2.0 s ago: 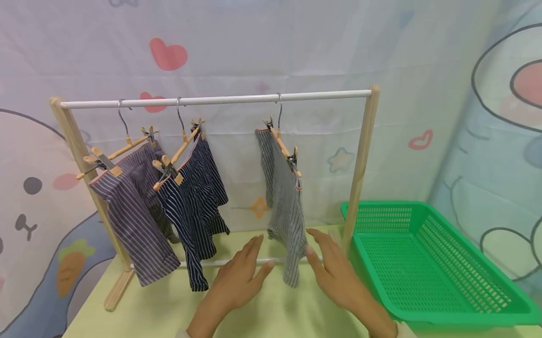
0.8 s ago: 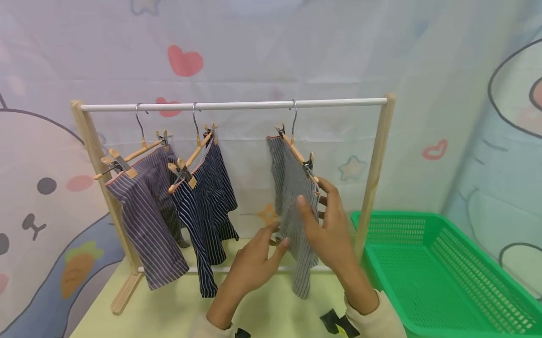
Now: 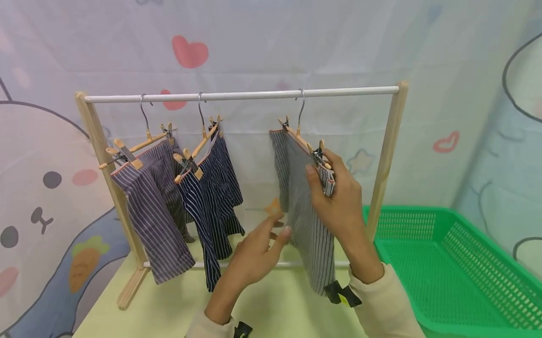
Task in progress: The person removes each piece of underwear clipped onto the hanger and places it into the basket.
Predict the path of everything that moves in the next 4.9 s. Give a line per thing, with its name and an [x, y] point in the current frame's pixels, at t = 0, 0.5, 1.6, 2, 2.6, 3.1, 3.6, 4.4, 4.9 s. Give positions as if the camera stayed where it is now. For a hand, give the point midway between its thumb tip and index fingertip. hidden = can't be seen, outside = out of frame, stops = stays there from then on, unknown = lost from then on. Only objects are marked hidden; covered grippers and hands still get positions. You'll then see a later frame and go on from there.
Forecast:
light grey striped boxer shorts: [302, 201] [300, 204] [301, 198] [309, 196] [308, 224] [311, 240] [312, 252] [320, 261] [321, 260]
wooden clip hanger: [302, 143] [298, 142] [307, 136] [313, 133] [306, 166] [308, 182] [301, 193] [293, 207] [297, 208]
left hand: [294, 215] [290, 216] [283, 212] [280, 212] [276, 208] [275, 208] [263, 203] [262, 207] [263, 215]
right hand: [319, 159] [313, 148] [330, 147] [340, 148] [338, 176] [342, 191] [341, 197] [345, 199] [356, 194]

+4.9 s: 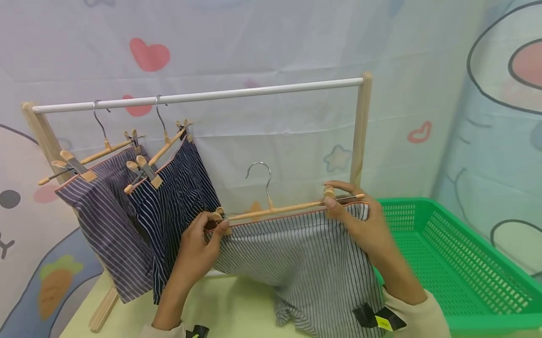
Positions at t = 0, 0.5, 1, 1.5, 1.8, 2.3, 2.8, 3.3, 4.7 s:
light grey striped boxer shorts: [301, 263] [290, 267] [288, 268] [287, 268] [287, 269] stops
right hand: [330, 191] [330, 200] stops

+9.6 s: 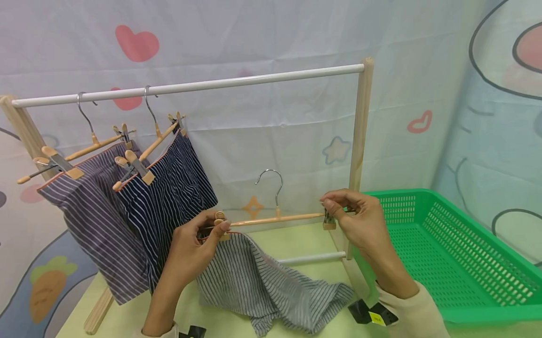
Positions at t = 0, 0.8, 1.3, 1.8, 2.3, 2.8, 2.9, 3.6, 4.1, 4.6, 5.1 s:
right hand: [325, 197] [324, 200] [324, 200] [323, 201] [315, 206] [310, 215] stops

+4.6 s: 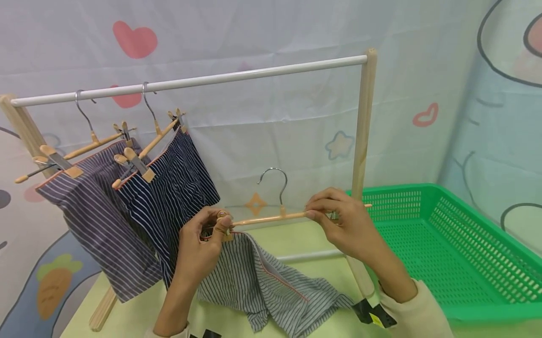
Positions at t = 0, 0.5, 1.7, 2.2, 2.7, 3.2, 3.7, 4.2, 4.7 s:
light grey striped boxer shorts: [268, 284] [269, 285] [272, 296] stops
right hand: [311, 213] [311, 213] [310, 212] [313, 211] [312, 209] [317, 208] [324, 209] [327, 211] [334, 207]

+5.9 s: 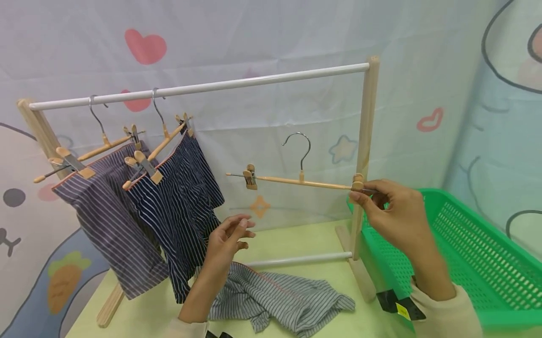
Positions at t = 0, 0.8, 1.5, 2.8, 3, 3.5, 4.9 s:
wooden clip hanger: [302, 182] [301, 172] [305, 144] [298, 123] stops
left hand: [257, 215] [270, 231] [266, 229] [267, 237] [268, 238] [276, 253] [282, 287]
right hand: [353, 193] [351, 186] [353, 158] [343, 134] [341, 136] [342, 143] [331, 193]

